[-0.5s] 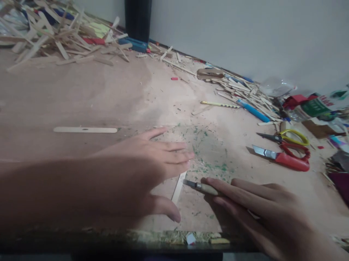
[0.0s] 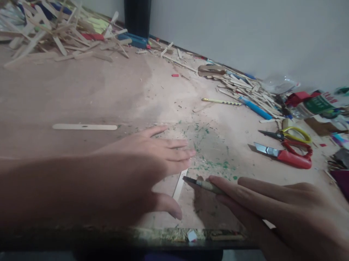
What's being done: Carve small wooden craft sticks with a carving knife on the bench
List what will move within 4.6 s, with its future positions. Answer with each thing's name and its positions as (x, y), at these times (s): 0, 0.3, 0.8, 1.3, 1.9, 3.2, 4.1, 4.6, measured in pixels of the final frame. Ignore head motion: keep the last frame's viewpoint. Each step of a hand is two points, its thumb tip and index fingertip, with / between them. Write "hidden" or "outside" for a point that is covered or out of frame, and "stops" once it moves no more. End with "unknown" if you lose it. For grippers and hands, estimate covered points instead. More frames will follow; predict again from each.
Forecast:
wooden-handled carving knife: (209, 187) (210, 185) (210, 187) (209, 186) (209, 186) (227, 207) (230, 204) (212, 206)
right hand: (233, 196)/(206, 189) (228, 191)/(202, 180) (212, 210)/(201, 177) (228, 194)/(202, 182) (222, 195)/(202, 182) (236, 211)/(212, 204) (236, 209)/(211, 197) (228, 208)/(202, 199)

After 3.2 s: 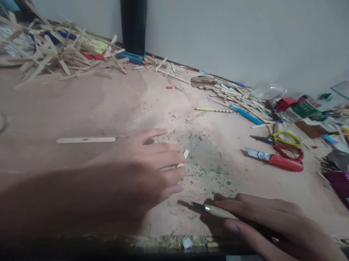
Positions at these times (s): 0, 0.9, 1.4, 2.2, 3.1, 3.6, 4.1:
wooden-handled carving knife: (219, 212) (222, 209) (206, 212) (204, 214) (203, 216) (205, 215) (206, 214)
wooden craft stick: hidden (170, 189) (173, 194) (178, 203) (180, 205) stops
right hand: (228, 216)/(206, 210) (228, 214)/(205, 203) (221, 213)/(196, 205) (234, 226)/(198, 210) (231, 224)/(196, 210) unknown

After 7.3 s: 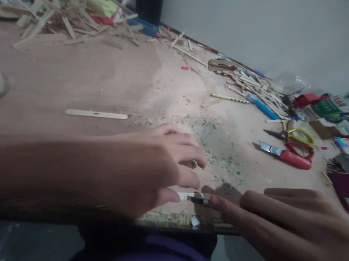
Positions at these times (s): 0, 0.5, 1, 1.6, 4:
wooden-handled carving knife: hidden hidden hidden (217, 205) (216, 190)
wooden craft stick: (187, 196) (184, 198) (184, 196) (186, 190) (190, 183)
left hand: (178, 195)/(190, 195) (176, 198)/(199, 197) (176, 196)/(197, 198) (173, 188)/(203, 191) (176, 171)/(167, 186)

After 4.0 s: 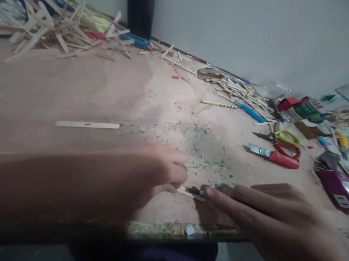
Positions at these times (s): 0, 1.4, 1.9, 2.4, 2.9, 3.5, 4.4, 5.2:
wooden-handled carving knife: (210, 196) hidden hidden (210, 194) (210, 194) (208, 195) (211, 198) (205, 202)
left hand: (170, 179)/(161, 195) (170, 178)/(163, 191) (164, 178)/(165, 193) (168, 180)/(160, 195) (167, 179)/(159, 192) (172, 183)/(160, 195) (174, 185)/(166, 206) (174, 194)/(200, 184)

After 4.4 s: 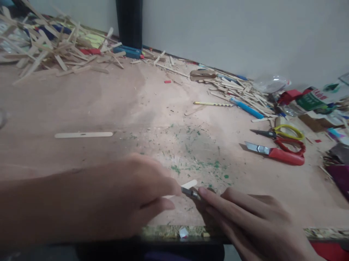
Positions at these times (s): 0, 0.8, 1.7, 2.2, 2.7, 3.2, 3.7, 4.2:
left hand: (164, 189)/(157, 209) (167, 197)/(194, 186) (181, 215)/(188, 182) (176, 206)/(185, 186) (177, 209)/(192, 187) (176, 213)/(191, 183) (178, 214)/(191, 182) (177, 218)/(190, 186)
right hand: (217, 207)/(195, 192) (213, 212)/(191, 195) (232, 210)/(198, 201) unknown

